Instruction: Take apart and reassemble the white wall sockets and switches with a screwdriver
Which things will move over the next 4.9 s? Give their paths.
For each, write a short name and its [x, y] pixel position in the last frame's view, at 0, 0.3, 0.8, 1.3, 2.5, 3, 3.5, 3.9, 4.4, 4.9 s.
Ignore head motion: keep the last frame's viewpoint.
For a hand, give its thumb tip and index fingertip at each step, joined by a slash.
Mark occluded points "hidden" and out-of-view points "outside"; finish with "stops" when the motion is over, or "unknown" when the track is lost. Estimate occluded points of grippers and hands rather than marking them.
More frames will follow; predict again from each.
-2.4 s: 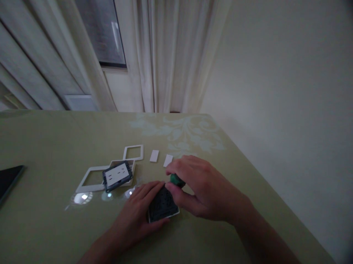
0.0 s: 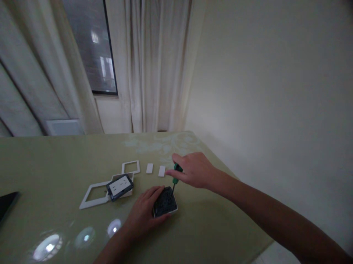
dark switch mechanism: [165, 202] [165, 202] [164, 205] [164, 210] [168, 205] [168, 205] [168, 205] [168, 205] [166, 209] [167, 210]
white mounting box: [167, 209] [167, 209] [166, 211] [165, 215] [168, 211] [168, 211] [168, 211] [168, 211] [167, 217] [168, 218]
left hand: [165, 212]/[165, 187] [165, 213]/[165, 187] [163, 216]/[164, 189] [164, 220]/[163, 192] [173, 187]/[173, 195] [173, 192]/[171, 197] [173, 190]/[173, 193] [170, 189]/[168, 190] [159, 222]/[159, 192] [162, 223]/[161, 193]
right hand: [170, 171]/[174, 165] [170, 173]/[173, 166] [172, 176]/[169, 171] [171, 174]/[168, 171] [167, 177]/[166, 169] [168, 176]/[167, 170] [167, 175]/[165, 168] [169, 173]/[165, 164] [162, 179]/[159, 172] [162, 180]/[160, 172]

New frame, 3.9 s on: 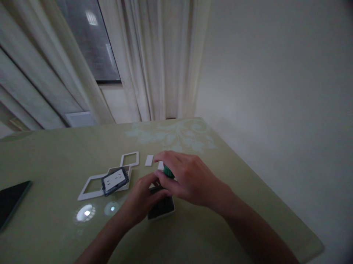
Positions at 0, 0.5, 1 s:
green-handled screwdriver: [168, 172] [158, 178] [158, 180]
left hand: [167, 187]/[164, 187] [156, 219]/[156, 189] [158, 221]/[159, 189]
right hand: [157, 174]/[153, 163] [145, 183]/[144, 173] [146, 183]/[145, 173]

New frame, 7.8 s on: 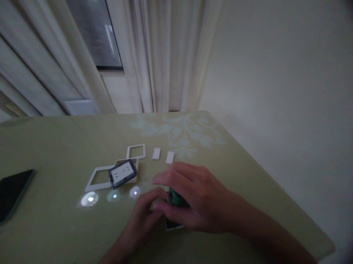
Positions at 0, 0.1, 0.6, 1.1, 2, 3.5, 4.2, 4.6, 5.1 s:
green-handled screwdriver: [175, 197] [173, 196] hidden hidden hidden hidden [208, 171] [202, 171] [201, 166]
dark switch mechanism: [174, 222] [174, 222] [174, 222] [174, 222] [174, 222] [175, 207] [173, 208] [165, 196] [164, 197]
white mounting box: [175, 227] [175, 227] [175, 227] [175, 227] [175, 227] [178, 220] [178, 228] [180, 225] [180, 225]
left hand: [167, 203]/[168, 208] [169, 202]/[169, 206] [171, 202]/[168, 211] [172, 201]/[164, 210] [169, 200]/[165, 210] [175, 227]/[173, 187] [168, 222]/[169, 191] [163, 210]/[160, 180] [164, 213]/[158, 178]
right hand: [156, 209]/[154, 189] [156, 206]/[155, 189] [163, 202]/[154, 184] [161, 205]/[153, 186] [160, 205]/[154, 184] [182, 179]/[182, 150] [214, 153]/[212, 155] [207, 156]/[205, 160] [207, 156]/[207, 160]

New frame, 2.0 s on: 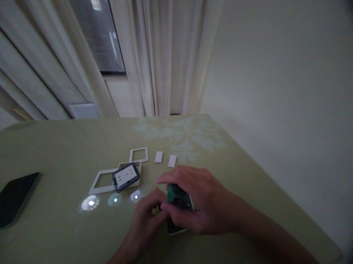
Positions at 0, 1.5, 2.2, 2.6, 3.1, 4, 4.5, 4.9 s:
green-handled screwdriver: [175, 196] hidden [210, 174] [205, 174] [204, 169] [190, 184] stops
dark switch mechanism: [176, 223] [178, 211] [176, 212] [168, 200] [167, 200] [173, 198] [157, 188] [129, 206]
white mounting box: [178, 231] [182, 224] [183, 231] [184, 228] stops
left hand: [172, 204]/[168, 214] [178, 232]/[176, 191] [171, 227]/[172, 195] [165, 214]/[162, 183] [167, 217]/[161, 181] [176, 214]/[162, 176] unknown
right hand: [164, 208]/[158, 187] [186, 182]/[186, 154] [216, 156]/[214, 159] [209, 160]/[208, 164] [209, 159]/[209, 163] [187, 182]/[178, 181] [154, 192]/[154, 175] [129, 220]/[129, 190]

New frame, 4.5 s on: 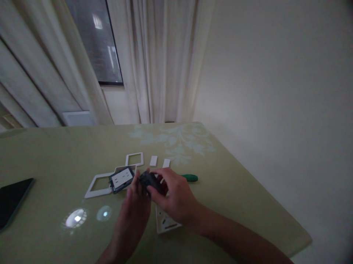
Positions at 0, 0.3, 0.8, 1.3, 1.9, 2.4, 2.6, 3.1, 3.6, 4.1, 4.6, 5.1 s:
dark switch mechanism: [152, 183] [127, 203] [127, 204] [130, 204] [131, 203] [145, 180] [171, 166] [186, 170] [185, 173] stops
right hand: [149, 189]/[149, 175] [125, 218]/[125, 190] [137, 209]/[127, 194] [137, 211]/[132, 197] [137, 201]/[132, 197] [151, 186]/[144, 171] [174, 175]/[169, 165] [185, 172]/[185, 169] [184, 174]/[183, 171] stops

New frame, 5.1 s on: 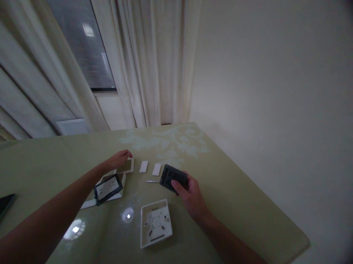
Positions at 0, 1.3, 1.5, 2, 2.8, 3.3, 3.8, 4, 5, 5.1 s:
dark switch mechanism: [174, 180] [168, 189] [164, 198] [158, 207] [172, 164] [164, 156] [160, 152] stops
white mounting box: [156, 223] [156, 223] [154, 219] [153, 220] [173, 173] [165, 163] [162, 158] [161, 159] [158, 160] [158, 160]
white socket module with dark rim: [108, 188] [108, 188] [108, 188] [108, 188] [108, 188] [108, 188] [108, 188] [108, 188] [128, 201] [138, 209]
white mounting box: [116, 186] [116, 186] [116, 186] [116, 186] [116, 186] [116, 186] [116, 186] [116, 186] [128, 188] [140, 193]
left hand: [134, 155]/[133, 154] [157, 244]/[155, 190] [156, 235]/[151, 187] [157, 226]/[154, 186] [175, 172]/[168, 160] [163, 160]/[161, 154] [159, 155]/[157, 150] [159, 162]/[153, 146] [137, 206]/[133, 188] [146, 215]/[144, 194]
right hand: [172, 181]/[172, 177] [171, 184]/[173, 180] [165, 197]/[168, 189] [162, 200]/[164, 193] [180, 169]/[180, 163] [170, 186]/[171, 168] [174, 185]/[168, 181] stops

